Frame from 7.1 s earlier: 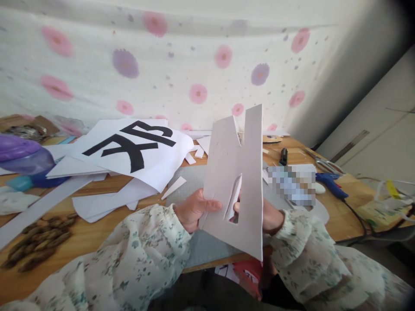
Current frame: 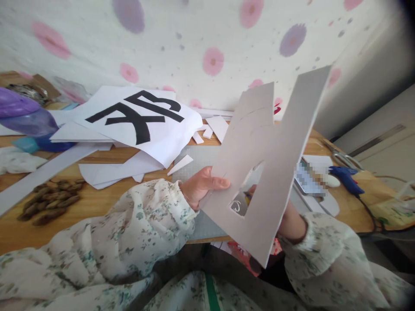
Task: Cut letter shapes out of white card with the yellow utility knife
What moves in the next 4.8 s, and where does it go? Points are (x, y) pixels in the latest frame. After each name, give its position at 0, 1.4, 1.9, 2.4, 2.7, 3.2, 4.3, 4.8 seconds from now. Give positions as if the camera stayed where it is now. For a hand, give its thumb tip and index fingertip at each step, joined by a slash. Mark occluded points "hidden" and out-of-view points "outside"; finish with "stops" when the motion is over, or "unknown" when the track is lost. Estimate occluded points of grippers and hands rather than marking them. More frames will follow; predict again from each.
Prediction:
white card with cut-out slot: (259, 155) (274, 152) (265, 152) (251, 146) (247, 138) (252, 120) (241, 136) (253, 124)
yellow utility knife: hidden hidden hidden (248, 195) hidden hidden (266, 192) (271, 189)
left hand: (232, 184)/(239, 177) (237, 190)/(248, 178) (236, 186)/(244, 178) (232, 181)/(234, 181) (228, 172)/(233, 164) (232, 172)/(235, 169) (232, 184)/(225, 192) (234, 180)/(234, 182)

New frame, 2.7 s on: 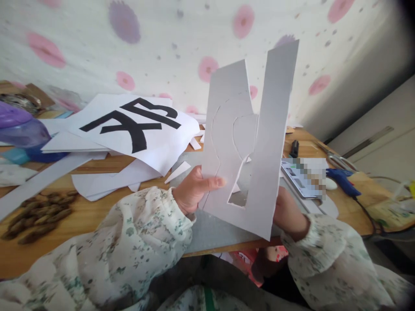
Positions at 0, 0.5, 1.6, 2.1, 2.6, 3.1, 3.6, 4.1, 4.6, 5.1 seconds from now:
white card with cut-out slot: (244, 145) (249, 128) (239, 144) (250, 132) (253, 120) (250, 100) (285, 111) (301, 136) (289, 131) (295, 133)
yellow utility knife: hidden hidden (266, 200) (271, 196) (271, 188) (251, 196) (247, 195) (248, 196) (246, 192) (267, 224)
left hand: (227, 181)/(231, 171) (231, 181)/(234, 176) (231, 193)/(225, 200) (234, 188)/(233, 190) (235, 188)/(233, 201) (222, 176)/(226, 183) (225, 177)/(226, 183) (224, 180)/(233, 181) (224, 178)/(226, 183) (223, 175)/(228, 176)

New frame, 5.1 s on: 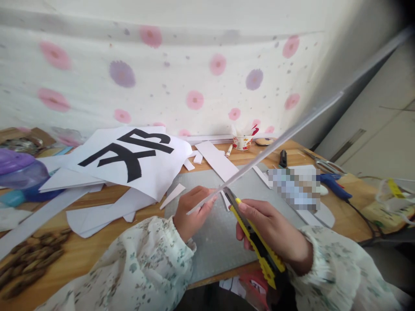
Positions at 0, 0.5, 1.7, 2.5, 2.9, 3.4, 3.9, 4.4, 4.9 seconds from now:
white card with cut-out slot: (269, 151) (274, 150) (261, 135) (227, 150) (225, 155) (228, 147) (234, 146) (229, 153) (236, 150)
yellow utility knife: (256, 242) (255, 244) (260, 240) (251, 212) (249, 214) (249, 212) (251, 213) (246, 215) (245, 218)
left hand: (214, 195)/(219, 196) (214, 197)/(219, 197) (215, 195)/(217, 200) (226, 210)/(222, 192) (226, 211)/(223, 195) (229, 221)/(227, 204) (218, 197)/(218, 192) (212, 188)/(208, 191) (222, 202)/(218, 198)
right hand: (234, 202)/(238, 224) (231, 201)/(233, 222) (237, 207)/(241, 226) (237, 201)/(243, 192) (236, 205)/(243, 196) (234, 205)/(240, 198) (235, 205)/(244, 199) (230, 209)/(240, 205) (229, 210)/(241, 205)

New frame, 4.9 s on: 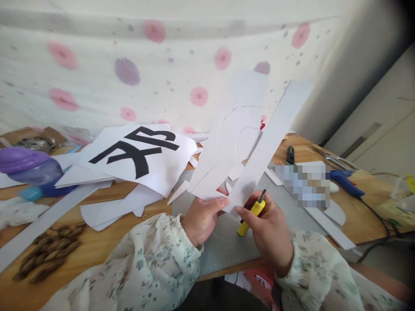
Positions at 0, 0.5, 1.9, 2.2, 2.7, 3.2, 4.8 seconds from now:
white card with cut-out slot: (243, 145) (244, 153) (229, 177) (233, 182) (239, 189) (242, 194) (247, 204)
left hand: (229, 198)/(225, 194) (218, 184)/(218, 190) (224, 190)/(226, 184) (226, 192)/(227, 187) (229, 198)/(234, 192) (230, 203)/(235, 197) (236, 210)/(246, 199)
right hand: (237, 206)/(249, 201) (234, 210)/(244, 208) (242, 219)/(243, 218) (234, 222)/(233, 215) (238, 215)/(244, 218) (239, 213)/(243, 215) unknown

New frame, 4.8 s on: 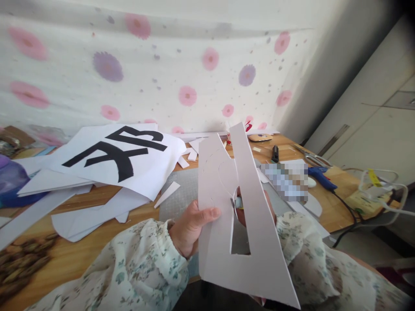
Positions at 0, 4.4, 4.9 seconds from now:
white card with cut-out slot: (233, 203) (226, 206) (212, 189)
left hand: (223, 210)/(233, 198) (214, 198)/(217, 190) (210, 189)/(205, 182)

